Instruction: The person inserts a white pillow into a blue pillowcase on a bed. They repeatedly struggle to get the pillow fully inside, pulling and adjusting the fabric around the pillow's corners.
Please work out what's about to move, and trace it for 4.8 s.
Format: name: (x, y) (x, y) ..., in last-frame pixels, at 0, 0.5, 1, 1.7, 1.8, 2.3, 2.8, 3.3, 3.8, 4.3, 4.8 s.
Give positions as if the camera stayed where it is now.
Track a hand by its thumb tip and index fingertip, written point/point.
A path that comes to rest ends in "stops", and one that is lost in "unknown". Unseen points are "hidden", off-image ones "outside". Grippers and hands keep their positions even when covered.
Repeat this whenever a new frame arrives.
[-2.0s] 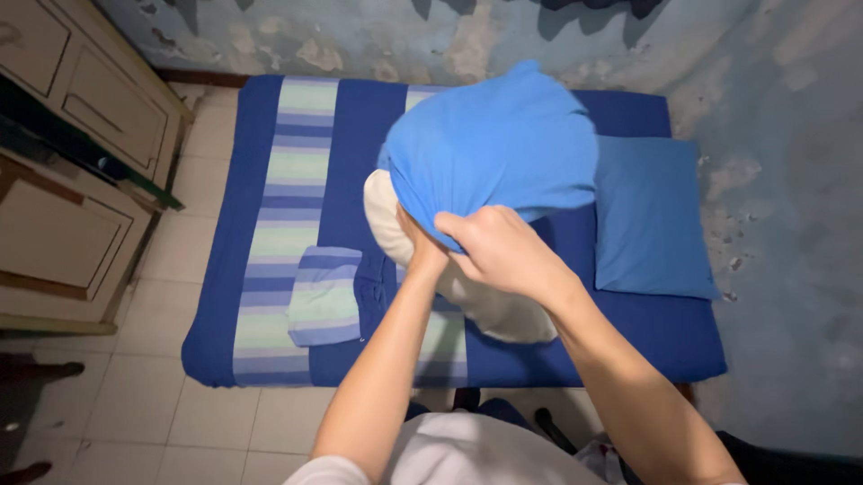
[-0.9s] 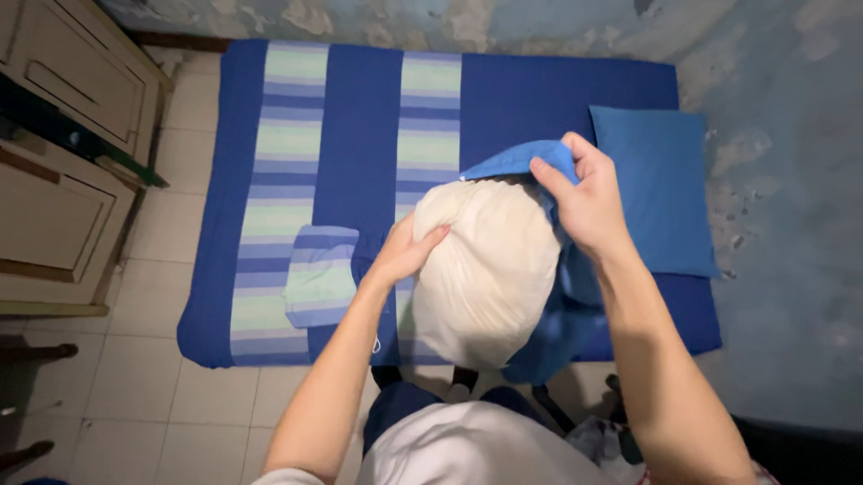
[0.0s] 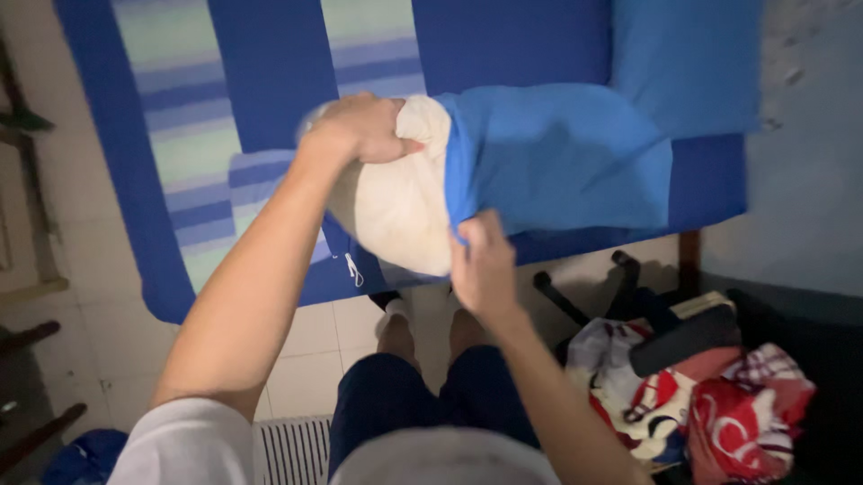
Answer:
white pillow: (391, 195) (331, 145) (328, 157) (440, 117) (428, 128) (448, 128) (540, 129) (497, 178) (465, 195) (450, 192) (401, 183)
blue pillowcase: (556, 159) (501, 149) (495, 145) (522, 173) (514, 174) (524, 141) (396, 156) (475, 116) (460, 132) (436, 125) (388, 98)
left hand: (423, 151)/(410, 114) (400, 168)/(384, 126) (369, 216)/(394, 205) (430, 186)/(433, 183) (441, 191)/(442, 188) (448, 199)/(446, 194) (392, 185)/(392, 189) (403, 178)/(402, 176) (393, 157)/(394, 147) (388, 162)/(389, 152) (343, 155)/(341, 131)
right hand: (452, 235)/(464, 234) (431, 215)/(432, 212) (376, 152)/(378, 143) (484, 123)/(486, 122) (482, 98)/(505, 84) (394, 138)/(389, 107) (558, 169)/(552, 159) (454, 167)/(456, 124) (428, 186)/(430, 177) (404, 172)/(416, 154) (422, 141)/(431, 128)

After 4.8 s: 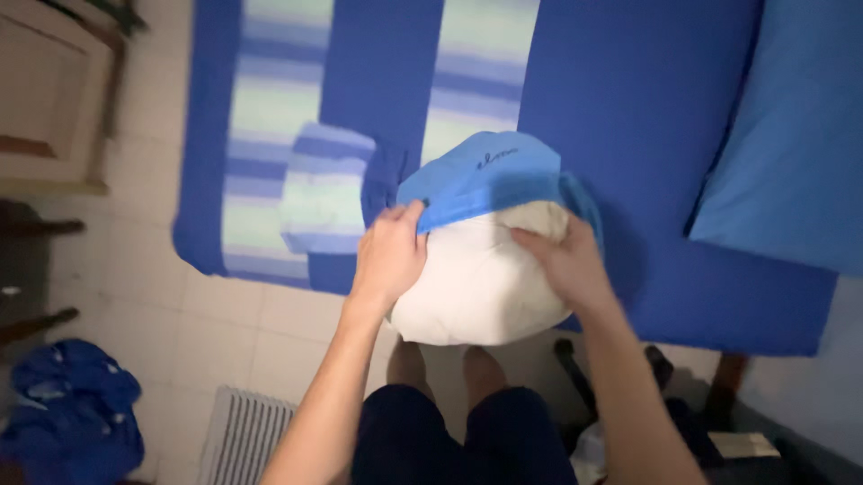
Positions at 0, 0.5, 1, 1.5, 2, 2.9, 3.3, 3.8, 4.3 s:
white pillow: (479, 276) (534, 364) (485, 397) outside outside outside outside outside outside
blue pillowcase: (492, 175) (416, 200) (484, 175) outside hidden (375, 296) (313, 434) (371, 289) hidden
left hand: (420, 226)/(426, 199) (427, 397)/(454, 360) (251, 266)/(293, 223) unknown
right hand: (518, 233)/(529, 216) (551, 211)/(538, 188) (669, 194)/(685, 191) outside/(812, 443) (425, 265)/(400, 197) (515, 450)/(516, 344) outside/(510, 451) (507, 320)/(514, 292) (496, 346)/(444, 268)

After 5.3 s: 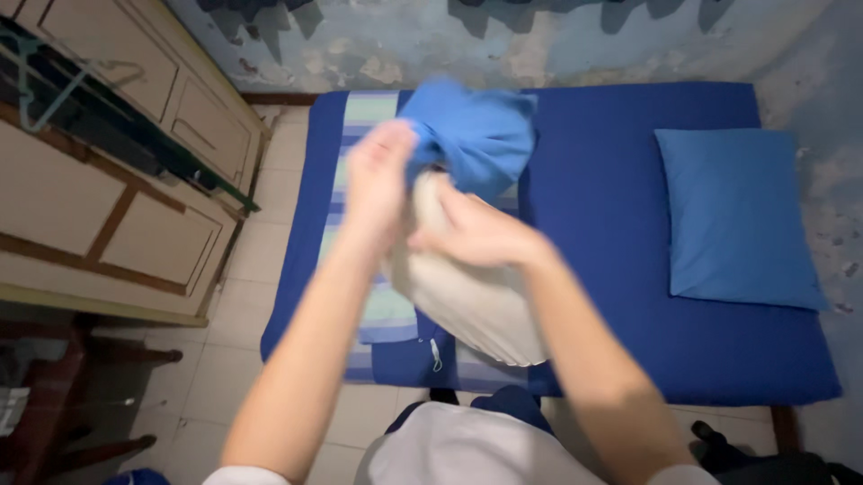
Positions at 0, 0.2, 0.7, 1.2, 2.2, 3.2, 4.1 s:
white pillow: (465, 283) (432, 271) (473, 350) (461, 356) (495, 377) (539, 356) (540, 343)
blue pillowcase: (472, 132) (461, 163) (444, 174) (485, 223) (390, 228) (418, 238) (470, 212)
left hand: (411, 129)/(417, 118) (374, 115)/(390, 106) (430, 164)/(437, 161) (412, 158)/(422, 158) (458, 217)/(463, 208) (405, 260)/(412, 245) (420, 230)/(423, 228)
right hand: (445, 213)/(430, 192) (487, 306)/(472, 236) (439, 239)/(420, 243) (410, 236)/(411, 197) (464, 224)/(465, 206) (561, 255)/(551, 249) (596, 222)/(595, 222)

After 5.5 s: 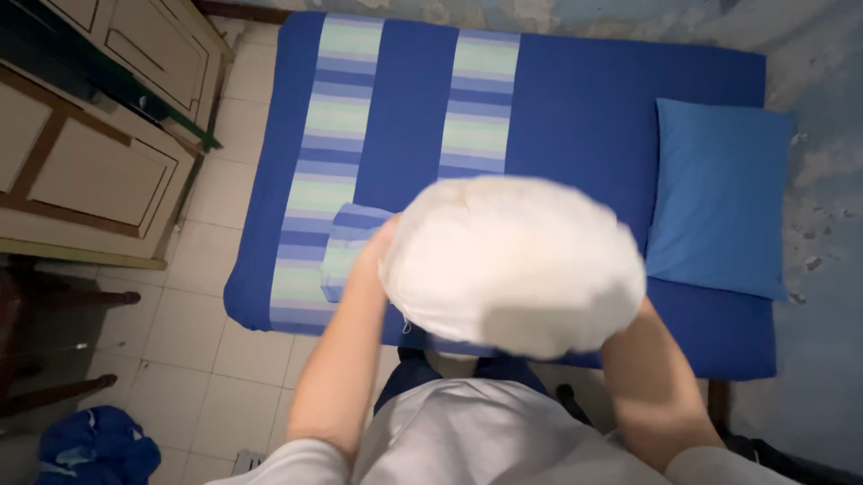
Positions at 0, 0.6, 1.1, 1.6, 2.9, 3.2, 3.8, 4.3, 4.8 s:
white pillow: (512, 267) (601, 127) (605, 139) (533, 104) (502, 131) (518, 93) (500, 101) (484, 211) (502, 280)
blue pillowcase: hidden (474, 283) (480, 286) (485, 269) (487, 249) (513, 268) (503, 271) (614, 166) (546, 158)
left hand: (455, 218)/(478, 215) (415, 202)/(427, 197) (417, 182)/(434, 167) (462, 179)/(453, 179) (458, 160)/(464, 148) (455, 217)/(447, 170) (450, 188)/(450, 160) (444, 191)/(444, 165) (449, 211)/(454, 198)
right hand: (567, 203)/(551, 200) (577, 183)/(563, 175) (598, 182)/(578, 167) (578, 185)/(563, 181) (574, 184)/(566, 185) (600, 213)/(593, 194) (608, 176)/(600, 169) (608, 163)/(602, 171) (590, 189)/(593, 196)

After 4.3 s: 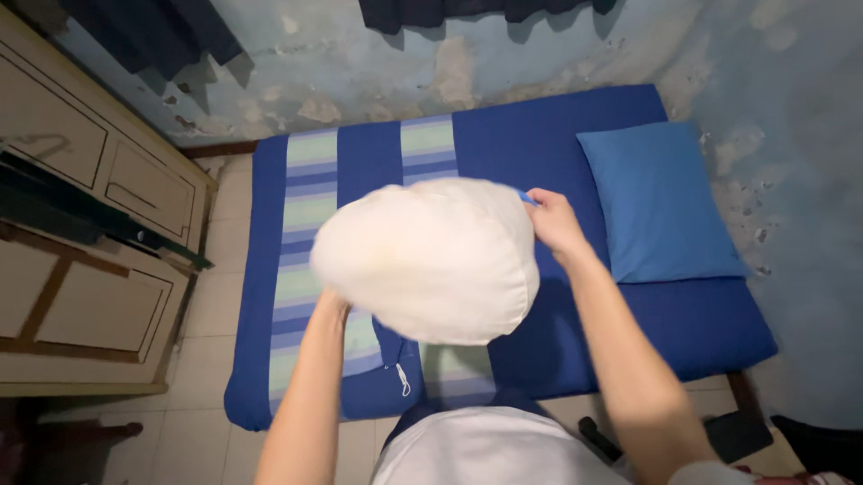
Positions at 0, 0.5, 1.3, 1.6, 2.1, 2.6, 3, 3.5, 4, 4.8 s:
white pillow: (431, 259) (458, 312) (476, 380) (490, 389) (437, 337) (428, 291) (406, 286) (413, 321) (432, 301) (423, 300)
blue pillowcase: (525, 197) (465, 202) (486, 275) (401, 288) (405, 266) (354, 304) (253, 319) (345, 267) (357, 272) (356, 282)
left hand: (395, 250)/(391, 229) (398, 263)/(402, 252) (445, 269)/(448, 267) (467, 310)/(468, 299) (380, 268)/(379, 275) (370, 243)/(375, 230) (362, 230)/(369, 209) (337, 273)/(317, 251) (360, 307)/(364, 305) (344, 319)/(352, 315)
right hand: (519, 196)/(516, 203) (507, 218)/(512, 223) (436, 349)/(454, 290) (454, 325)/(453, 302) (430, 372)/(400, 317) (419, 268)/(398, 244) (376, 260)/(379, 186) (378, 276)/(366, 250) (435, 242)/(436, 223) (459, 243)/(467, 222)

